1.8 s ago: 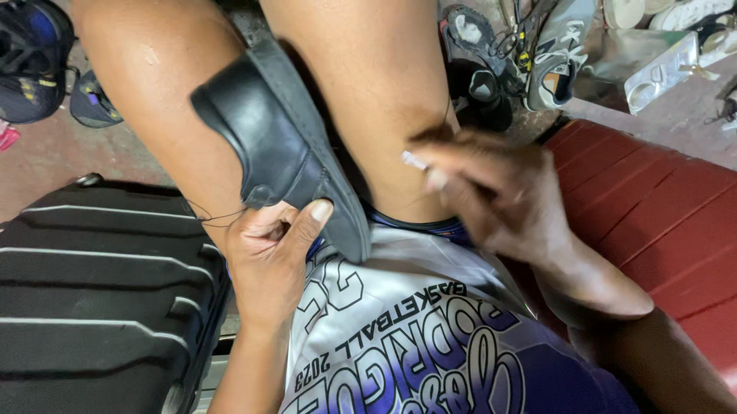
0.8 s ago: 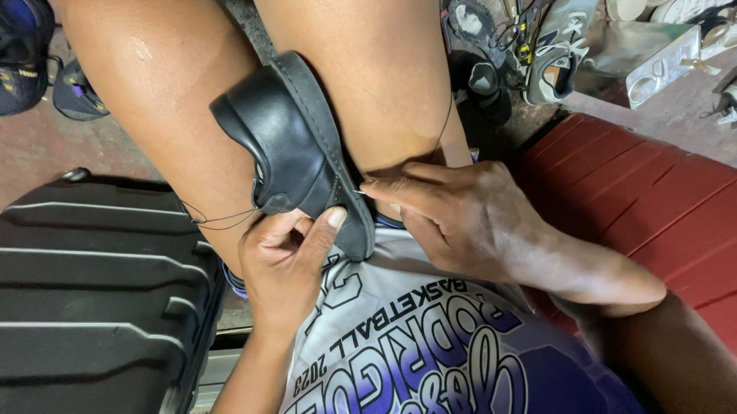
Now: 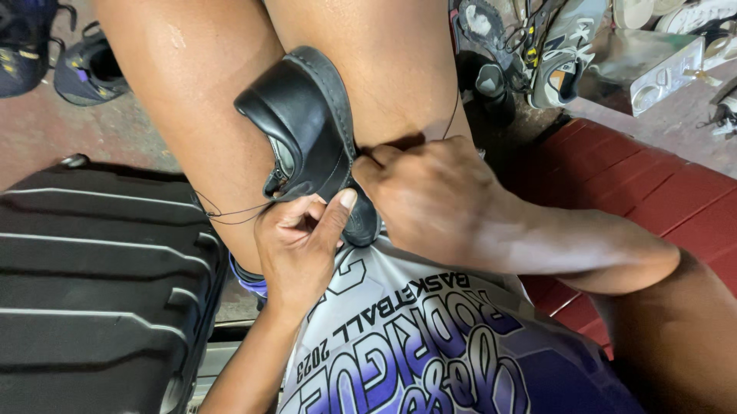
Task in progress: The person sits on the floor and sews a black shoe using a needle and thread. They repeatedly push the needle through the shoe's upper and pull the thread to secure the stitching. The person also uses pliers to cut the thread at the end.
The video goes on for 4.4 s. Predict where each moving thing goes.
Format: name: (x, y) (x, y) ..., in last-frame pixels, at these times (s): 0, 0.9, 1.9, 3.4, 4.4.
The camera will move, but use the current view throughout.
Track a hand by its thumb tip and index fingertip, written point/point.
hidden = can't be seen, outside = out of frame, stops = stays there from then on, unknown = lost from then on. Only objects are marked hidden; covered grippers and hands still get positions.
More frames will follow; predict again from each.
black leather strap shoe: (311, 144) (320, 143) (318, 151) (316, 142) (327, 129)
yellow-handled sewing awl: (371, 168) (419, 179) (402, 186) (446, 174) (445, 200)
black sewing thread: (233, 214) (240, 209) (248, 203) (398, 170) (395, 195)
left hand: (348, 196)/(330, 236) (289, 228)/(299, 210) (331, 198)/(336, 216) (333, 225)/(314, 213) (341, 212)/(342, 205)
right hand: (389, 196)/(381, 176) (404, 182)/(395, 172) (407, 200)/(396, 181) (434, 183)/(492, 175) (415, 202)/(415, 194)

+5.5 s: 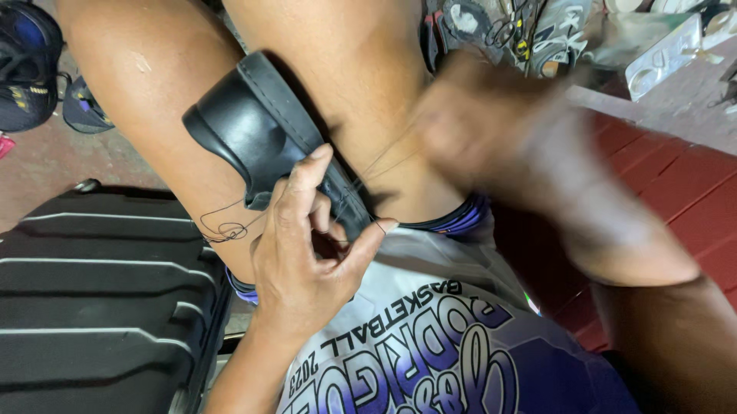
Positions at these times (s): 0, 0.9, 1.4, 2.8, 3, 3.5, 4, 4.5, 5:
black leather strap shoe: (274, 147) (282, 150) (260, 155) (279, 148) (289, 147) (277, 158) (275, 168) (283, 166) (277, 148)
yellow-handled sewing awl: hidden (419, 165) (363, 182) (374, 200) (380, 193) (432, 144) (371, 180) (395, 149) (433, 160)
black sewing thread: (380, 163) (366, 154) (210, 214) (221, 211) (222, 205) (376, 182) (214, 225) (216, 222) (367, 160)
left hand: (387, 222)/(317, 149) (269, 238)/(263, 223) (281, 229)/(256, 271) (316, 196)/(303, 206) (307, 203)/(297, 207) (300, 214)/(288, 215) (305, 222)/(286, 256) (306, 225)/(287, 252) (325, 202)/(299, 237)
right hand: (443, 136)/(433, 117) (420, 175)/(402, 128) (315, 220)/(320, 144) (357, 234)/(344, 132) (360, 214)/(368, 174) (401, 162)/(413, 174) (347, 194)/(369, 202) (361, 156)/(387, 175) (444, 121)/(413, 136)

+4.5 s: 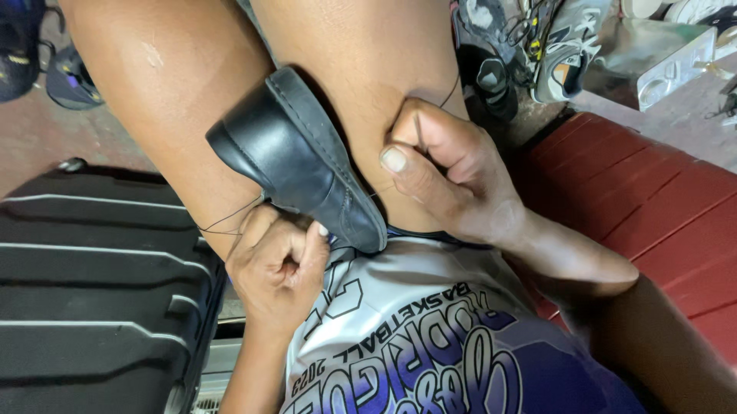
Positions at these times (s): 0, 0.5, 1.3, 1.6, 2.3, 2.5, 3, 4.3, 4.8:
black leather strap shoe: (297, 161) (291, 141) (291, 143) (290, 148) (297, 153) (294, 147) (310, 145) (295, 151) (290, 155)
yellow-handled sewing awl: (424, 149) (465, 163) (394, 189) (388, 188) (370, 182) (361, 178) (382, 176) (389, 183) (387, 188)
black sewing thread: (230, 219) (395, 161) (233, 203) (228, 206) (227, 220) (224, 219) (246, 220) (233, 216) (235, 217)
left hand: (320, 223)/(300, 250) (338, 200)/(310, 235) (336, 205)/(315, 231) (336, 207)/(316, 234) (344, 209)/(314, 243) (340, 207)/(312, 242) (206, 252)/(219, 249) (310, 204)/(320, 226) (326, 202)/(324, 208)
right hand: (389, 155)/(413, 176) (480, 124)/(445, 138) (401, 188)/(367, 168) (404, 188)/(368, 171) (370, 234)/(373, 176) (367, 217)/(363, 169) (390, 176)/(377, 172) (392, 190)/(382, 175) (395, 194)/(377, 180)

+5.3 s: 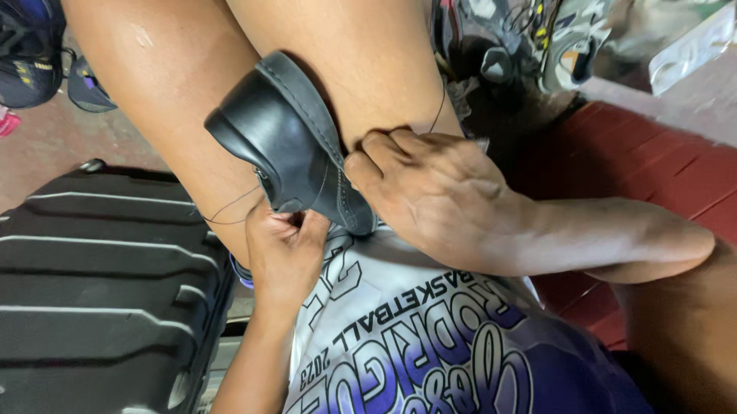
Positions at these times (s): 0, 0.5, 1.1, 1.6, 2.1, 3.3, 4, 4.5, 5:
black leather strap shoe: (293, 144) (300, 145) (282, 131) (270, 134) (253, 152) (277, 135) (282, 140) (266, 143) (267, 149)
yellow-handled sewing awl: (387, 170) (398, 160) (434, 161) (408, 190) (443, 199) (376, 208) (398, 185) (372, 183) (370, 188)
black sewing thread: (230, 209) (227, 219) (381, 162) (351, 193) (377, 223) (356, 214) (365, 167) (233, 224) (221, 227)
left hand: (330, 202)/(335, 203) (328, 202)/(327, 184) (369, 210)/(353, 190) (314, 212)/(297, 197) (321, 237)/(301, 185) (361, 218)/(310, 161) (317, 205)/(305, 204) (194, 235)/(197, 275) (311, 207)/(300, 229)
right hand: (382, 191)/(373, 166) (379, 180)/(440, 155) (411, 170)/(453, 158) (375, 211)/(350, 151) (411, 223)/(410, 214) (396, 191)/(375, 162) (349, 228)/(354, 132) (320, 216)/(327, 135) (325, 230)/(326, 142)

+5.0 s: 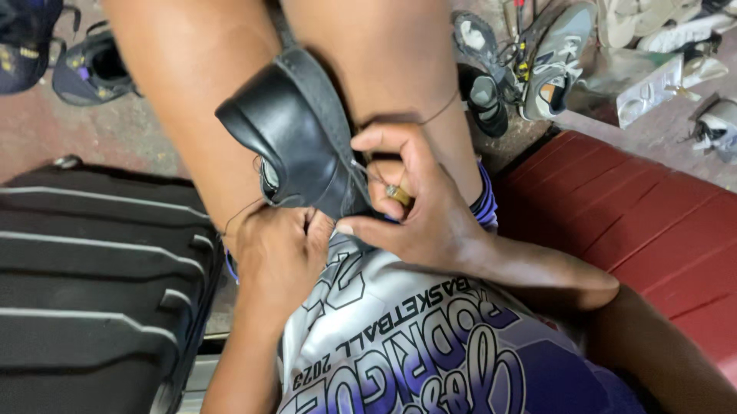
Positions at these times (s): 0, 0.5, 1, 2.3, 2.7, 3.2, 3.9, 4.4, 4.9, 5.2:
black leather strap shoe: (299, 144) (305, 136) (294, 139) (302, 133) (293, 143) (304, 153) (280, 127) (294, 141) (298, 137) (304, 143)
yellow-handled sewing awl: (394, 191) (417, 196) (364, 169) (456, 145) (459, 144) (463, 143) (508, 122) (421, 164) (384, 167) (382, 166)
black sewing thread: (240, 216) (402, 135) (240, 210) (386, 145) (274, 175) (396, 164) (408, 139) (419, 117) (422, 96) (422, 96)
left hand: (327, 206)/(312, 227) (329, 189)/(318, 214) (304, 203)/(293, 231) (330, 193)/(315, 194) (331, 193)/(325, 182) (326, 214)/(319, 191) (305, 178)/(303, 185) (313, 186)/(299, 226) (317, 186)/(296, 225) (327, 183)/(305, 229)
right hand: (344, 228)/(357, 143) (402, 236)/(409, 131) (347, 212)/(364, 161) (442, 115)/(446, 149) (385, 143)/(405, 159) (441, 108)/(448, 138) (522, 81)/(479, 112) (429, 161)/(408, 148) (387, 176)/(359, 154) (393, 170)/(362, 149)

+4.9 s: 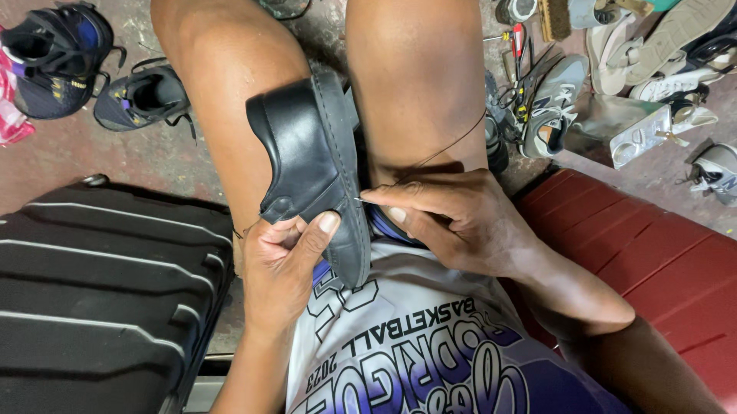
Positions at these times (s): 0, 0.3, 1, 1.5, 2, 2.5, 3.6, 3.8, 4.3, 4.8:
black leather strap shoe: (316, 175) (321, 179) (320, 177) (312, 182) (337, 191) (345, 194) (331, 197) (328, 193) stops
yellow-handled sewing awl: (394, 206) (392, 204) (377, 195) (362, 198) (410, 191) (434, 177) (388, 209) (386, 207) (390, 195) (449, 179)
black sewing thread: (438, 153) (438, 153) (438, 153) (438, 153) (236, 253) (241, 247) (260, 240) (261, 236) (254, 240) (393, 181)
left hand: (331, 219)/(310, 256) (340, 217)/(318, 258) (338, 211)/(324, 243) (328, 223)/(314, 246) (162, 268)/(161, 267) (336, 249)/(333, 242) (336, 227)/(343, 237) (330, 230)/(328, 255) (335, 230)/(333, 248) (320, 249)/(316, 239)
right hand: (396, 214)/(371, 193) (402, 208)/(374, 188) (385, 194)/(365, 186) (361, 197)/(361, 193) (393, 200)/(378, 191) (417, 192)/(402, 189) (385, 214)/(378, 205) (393, 209)/(383, 201) (376, 208)/(417, 190) (430, 184)/(486, 185)

